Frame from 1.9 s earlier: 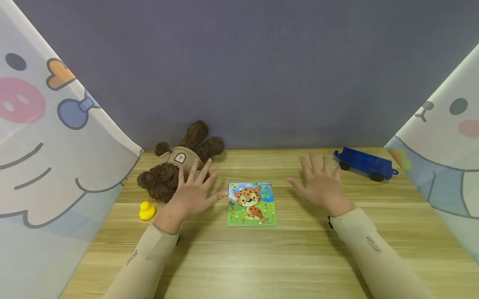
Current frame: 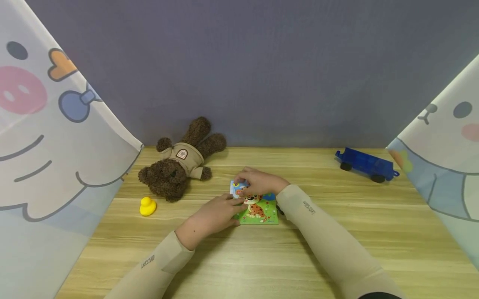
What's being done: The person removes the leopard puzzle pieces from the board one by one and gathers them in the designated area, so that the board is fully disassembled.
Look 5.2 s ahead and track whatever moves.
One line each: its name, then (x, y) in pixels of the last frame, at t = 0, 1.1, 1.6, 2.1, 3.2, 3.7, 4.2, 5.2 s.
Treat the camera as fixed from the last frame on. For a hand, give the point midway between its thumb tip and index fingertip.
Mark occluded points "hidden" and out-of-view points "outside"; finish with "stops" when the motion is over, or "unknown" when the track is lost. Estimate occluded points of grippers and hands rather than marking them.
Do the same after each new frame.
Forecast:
sky corner puzzle piece with leopard ear: (239, 187) (239, 187) (243, 182) (269, 177) (286, 185) (286, 187) (286, 187) hidden
right hand: (234, 192) (236, 185) (239, 178) (269, 169) (284, 180) (279, 176) (263, 173) (247, 190)

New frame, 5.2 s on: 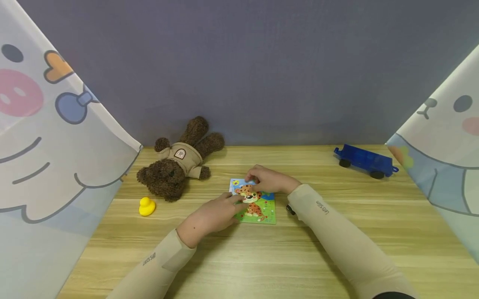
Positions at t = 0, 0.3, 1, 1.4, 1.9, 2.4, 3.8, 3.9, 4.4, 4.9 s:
leopard forehead puzzle piece: (250, 186) (250, 186) (250, 186) (250, 186) (250, 187) (250, 186) (251, 185) (252, 184) (257, 181) (279, 175)
right hand: (246, 189) (245, 189) (244, 191) (245, 192) (243, 191) (243, 191) (245, 187) (246, 185) (254, 175) (278, 169)

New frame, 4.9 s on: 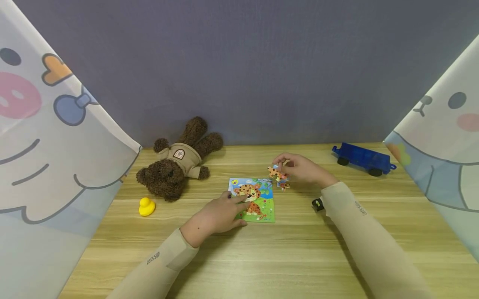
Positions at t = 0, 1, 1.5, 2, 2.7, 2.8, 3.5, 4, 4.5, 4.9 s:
leopard forehead puzzle piece: (278, 174) (299, 182) stops
left hand: (248, 217) (246, 217) (246, 217) (247, 215) (253, 214) (256, 214) stops
right hand: (276, 168) (299, 179) (298, 177) (292, 170) (266, 182) (263, 185) (259, 190) stops

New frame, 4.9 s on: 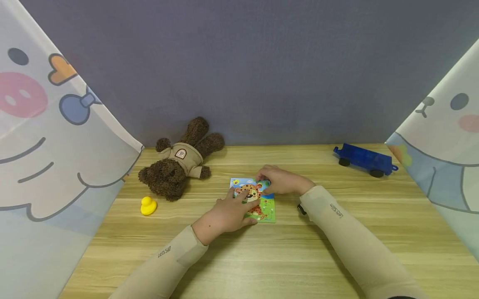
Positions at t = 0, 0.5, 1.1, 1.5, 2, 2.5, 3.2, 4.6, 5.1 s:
blue-green corner puzzle piece: (265, 185) (265, 184) (268, 182) (289, 169) (315, 179) (318, 187) stops
right hand: (258, 191) (260, 189) (264, 178) (287, 163) (314, 172) (316, 182) (315, 179) (236, 195) (235, 200)

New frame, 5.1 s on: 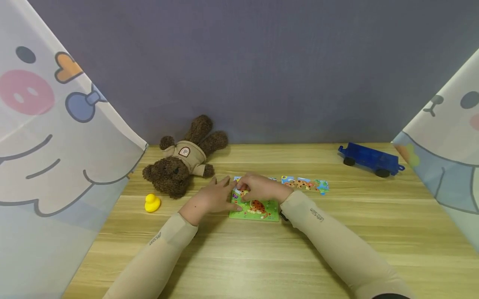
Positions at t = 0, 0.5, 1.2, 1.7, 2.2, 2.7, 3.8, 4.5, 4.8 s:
flower-patterned edge puzzle piece: (239, 195) (239, 194) (240, 193) (240, 192) (240, 191) (257, 179) (291, 193) (290, 194) (289, 197)
right hand: (238, 199) (238, 199) (238, 198) (238, 195) (239, 195) (255, 178) (290, 192) stops

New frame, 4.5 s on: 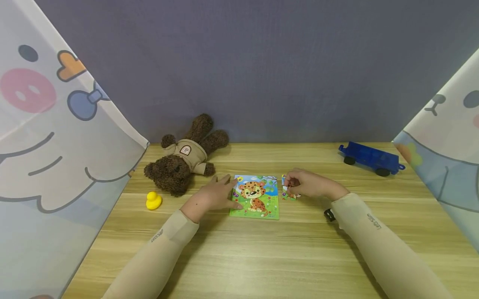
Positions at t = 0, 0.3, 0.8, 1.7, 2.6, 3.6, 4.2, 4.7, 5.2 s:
leopard face puzzle piece: (254, 196) (254, 196) (254, 196) (254, 196) (252, 194) (252, 193) (251, 192) (254, 187) (280, 183)
right hand: (288, 193) (287, 191) (283, 179) (253, 188) (250, 195) (248, 196) (249, 195) (253, 184) (279, 178)

